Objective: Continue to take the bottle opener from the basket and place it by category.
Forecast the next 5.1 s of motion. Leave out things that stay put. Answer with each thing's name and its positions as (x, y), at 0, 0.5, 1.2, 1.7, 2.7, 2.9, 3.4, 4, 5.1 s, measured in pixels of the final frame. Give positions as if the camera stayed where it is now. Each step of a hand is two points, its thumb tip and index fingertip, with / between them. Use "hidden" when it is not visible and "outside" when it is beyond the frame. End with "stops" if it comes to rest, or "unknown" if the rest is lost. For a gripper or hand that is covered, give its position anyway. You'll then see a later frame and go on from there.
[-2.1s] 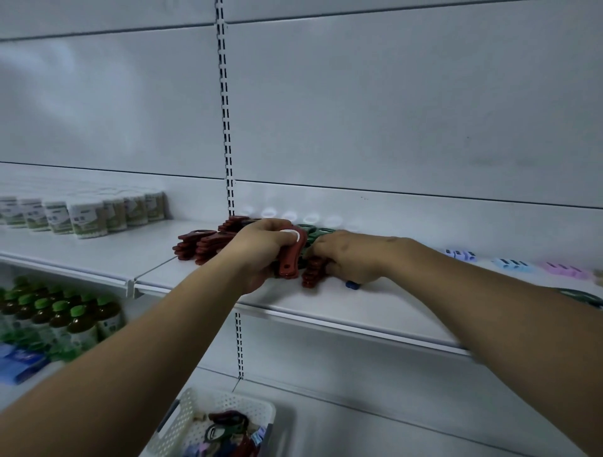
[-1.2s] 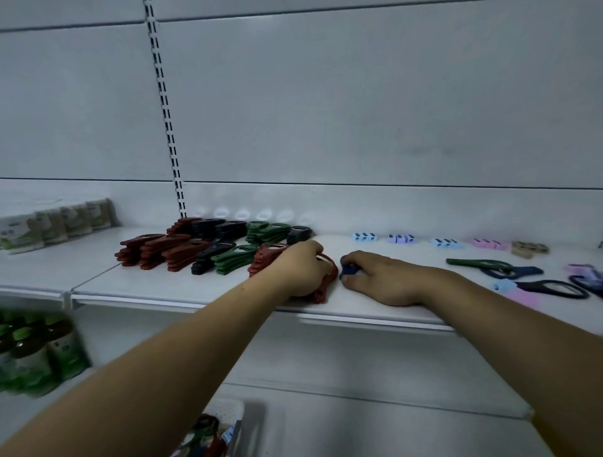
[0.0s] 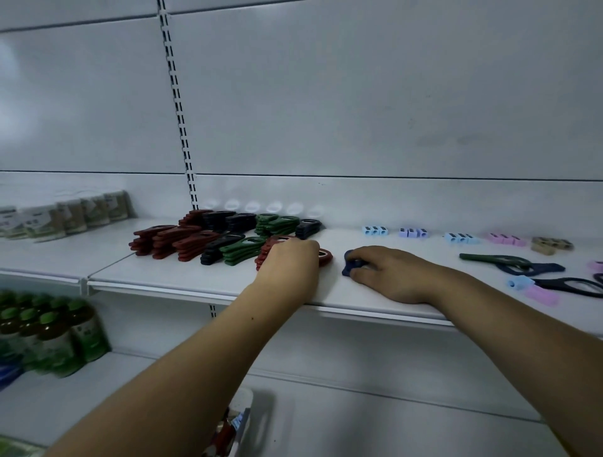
blue bottle opener: (532, 269) (532, 269) (532, 269) (532, 269) (532, 269) (527, 272) (571, 242) (601, 256) (588, 256)
left hand: (305, 258)/(310, 252) (300, 254)/(311, 247) (313, 261)/(310, 242) (335, 267)/(319, 232) (494, 266)/(491, 263) (488, 261)/(487, 261) (556, 229)/(526, 225) (582, 252)/(595, 234) (577, 250)/(581, 230)
right hand: (347, 268)/(342, 260) (347, 267)/(343, 258) (348, 267)/(343, 258) (356, 262)/(352, 246) (556, 265)/(554, 272) (547, 271)/(544, 278) (586, 241)/(588, 249) outside outside

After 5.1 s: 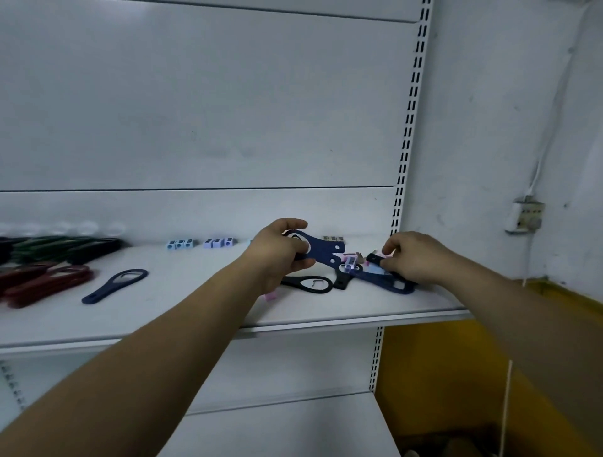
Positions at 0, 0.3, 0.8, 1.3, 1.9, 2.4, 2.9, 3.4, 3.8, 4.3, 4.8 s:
blue bottle opener: (115, 285) (115, 285) (115, 285) (115, 285) (115, 285) (115, 285) (104, 288) (93, 291) (84, 293) stops
blue bottle opener: (318, 251) (314, 249) (306, 244) (291, 241) (159, 270) (92, 285) (83, 283) (80, 282) (84, 287) stops
blue bottle opener: (318, 244) (316, 245) (306, 240) (291, 239) (155, 269) (86, 283) (78, 280) (77, 280) (82, 284) stops
blue bottle opener: (379, 277) (357, 273) (338, 241) (296, 238) (149, 266) (78, 280) (71, 278) (72, 278) (80, 281) stops
left hand: (307, 247)/(309, 229) (299, 245)/(306, 228) (300, 217)/(308, 225) (274, 240)/(280, 226) (112, 255)/(118, 245) (99, 308)/(90, 296) (80, 312)/(86, 271) (75, 311)/(79, 278) (14, 286)/(31, 285) (32, 288)/(52, 268) (219, 279)/(216, 255)
right hand: (379, 260)/(383, 256) (357, 283)/(365, 277) (333, 219)/(342, 208) (309, 215)/(309, 219) (180, 268)/(183, 276) (119, 267)/(123, 271) (115, 278)/(90, 251) (88, 287)/(86, 275) (91, 285)/(91, 272) (96, 283)/(92, 256) (253, 252)/(258, 236)

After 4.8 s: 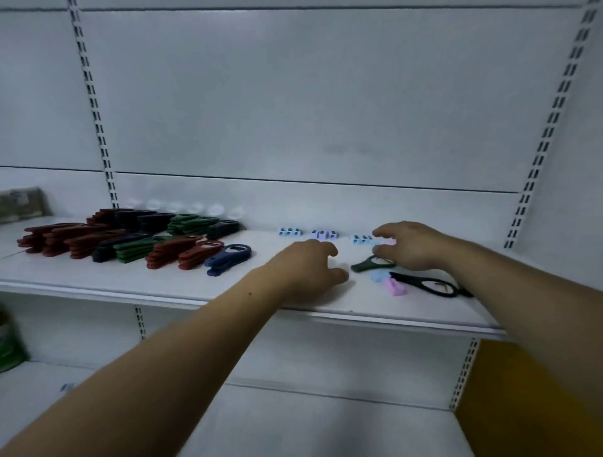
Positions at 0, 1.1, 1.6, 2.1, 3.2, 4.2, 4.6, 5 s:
green bottle opener: (373, 264) (365, 268) (400, 250) (390, 252) (369, 264) (395, 254) (390, 252) (378, 254)
black bottle opener: (426, 284) (426, 284) (426, 284) (426, 284) (423, 253) (409, 236) (405, 235) (387, 237)
black bottle opener: (466, 283) (466, 283) (466, 283) (465, 287) (463, 284) (457, 281) (437, 229) (417, 234)
lavender pencil sharpener: hidden (464, 274) (460, 271) (404, 269) stops
left hand: (349, 269)/(340, 246) (354, 257)/(356, 262) (383, 243)/(400, 235) (376, 252)/(389, 242) (356, 253)/(365, 248) (383, 232)/(387, 242) (376, 231)/(385, 241) (370, 225)/(381, 234)
right hand: (371, 248)/(371, 232) (463, 274)/(455, 263) (458, 271)/(450, 257) (435, 265)/(443, 271) (424, 253)/(410, 236) (458, 285)/(491, 285) (457, 223)/(448, 219) (440, 221)/(431, 221)

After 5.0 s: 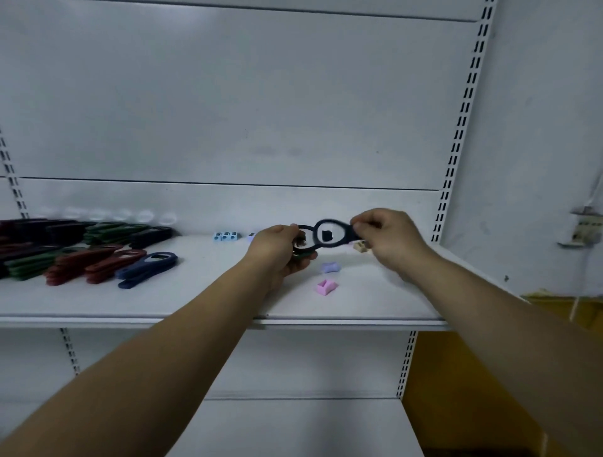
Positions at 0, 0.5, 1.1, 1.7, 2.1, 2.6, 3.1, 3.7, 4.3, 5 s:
green bottle opener: (303, 254) (309, 259) hidden hidden hidden (254, 221) (147, 233) (84, 230) (17, 256) (34, 259)
black bottle opener: (306, 237) (325, 244) (320, 246) (305, 239) (281, 236) (197, 226) (25, 239) outside outside outside
black bottle opener: (339, 233) (323, 242) (321, 244) (309, 237) (281, 234) (199, 222) (31, 232) (1, 217) outside outside
black bottle opener: (439, 286) (439, 286) (422, 302) (322, 236) (278, 232) (179, 221) outside outside outside outside
left hand: (294, 226)/(305, 234) (308, 237)/(314, 239) (305, 235)/(310, 236) (296, 226)/(307, 226) (273, 221)/(277, 221) (182, 208)/(185, 208) (10, 215)/outside (1, 198)/outside outside outside
right hand: (358, 220)/(350, 220) (393, 236)/(401, 249) (375, 287)/(398, 289) (347, 231)/(347, 233) (305, 220)/(304, 221) (276, 227)/(263, 221) (147, 236)/(147, 230) (86, 227)/(90, 224) outside/(19, 249) outside/(32, 246)

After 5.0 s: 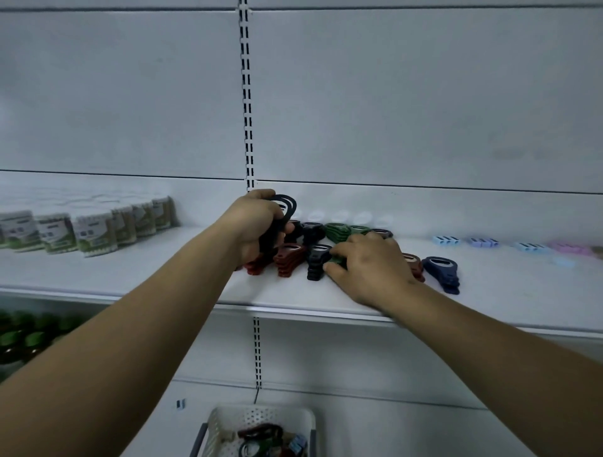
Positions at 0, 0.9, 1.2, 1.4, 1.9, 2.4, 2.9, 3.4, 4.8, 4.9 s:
black bottle opener: (276, 224) (365, 226) (445, 238) (475, 255) (469, 236) (438, 225) (412, 236) (394, 247) (404, 241) (403, 244)
black bottle opener: (277, 221) (366, 224) (446, 235) (475, 252) (470, 234) (438, 223) (412, 233) (394, 245) (404, 238) (403, 242)
black bottle opener: (278, 219) (367, 221) (447, 232) (475, 249) (470, 231) (438, 221) (412, 231) (394, 242) (404, 236) (403, 239)
left hand: (277, 214)/(278, 192) (368, 219)/(374, 198) (456, 229)/(453, 202) (494, 247)/(470, 227) (501, 246)/(477, 225) (440, 236)/(446, 232) (446, 266)/(412, 252) (439, 265)/(418, 268) (440, 260)/(415, 266) (448, 256)/(418, 260)
right hand: (322, 257)/(328, 248) (450, 232)/(436, 223) (496, 233)/(475, 229) (513, 228)/(498, 234) (489, 235)/(482, 231) (449, 218)/(439, 217) (434, 228)/(423, 221) (410, 235)/(407, 238) (405, 245)/(396, 227) (419, 236)/(413, 217)

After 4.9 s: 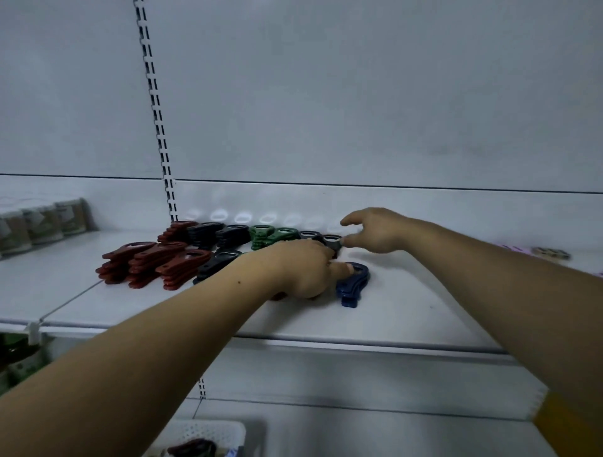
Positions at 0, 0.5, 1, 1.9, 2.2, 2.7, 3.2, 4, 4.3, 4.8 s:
light blue pencil sharpener: (493, 269) (493, 269) (493, 269) (506, 291) (516, 299) hidden hidden hidden hidden hidden
pink pencil sharpener: (583, 315) (583, 315) (583, 315) (584, 310) (568, 305) (567, 302) (576, 309) (576, 309) (577, 309) (560, 306)
pink pencil sharpener: outside outside outside outside outside outside outside (582, 312) (584, 315) hidden
pink pencil sharpener: outside outside outside outside outside outside outside outside outside (596, 289)
left hand: (352, 264)/(330, 267) (513, 319)/(481, 278) (524, 287)/(499, 251) (540, 299)/(534, 288) (542, 305)/(540, 295) (578, 307)/(565, 286) (582, 305)/(560, 300) (577, 316)/(564, 309) (599, 320)/(586, 298) (583, 314)/(575, 307)
right hand: (339, 240)/(339, 219) (503, 255)/(499, 235) (555, 272)/(530, 259) (569, 318)/(559, 305) (573, 304)/(548, 284) (571, 297)/(563, 300) outside (589, 313)/(584, 309) outside/(575, 281) outside

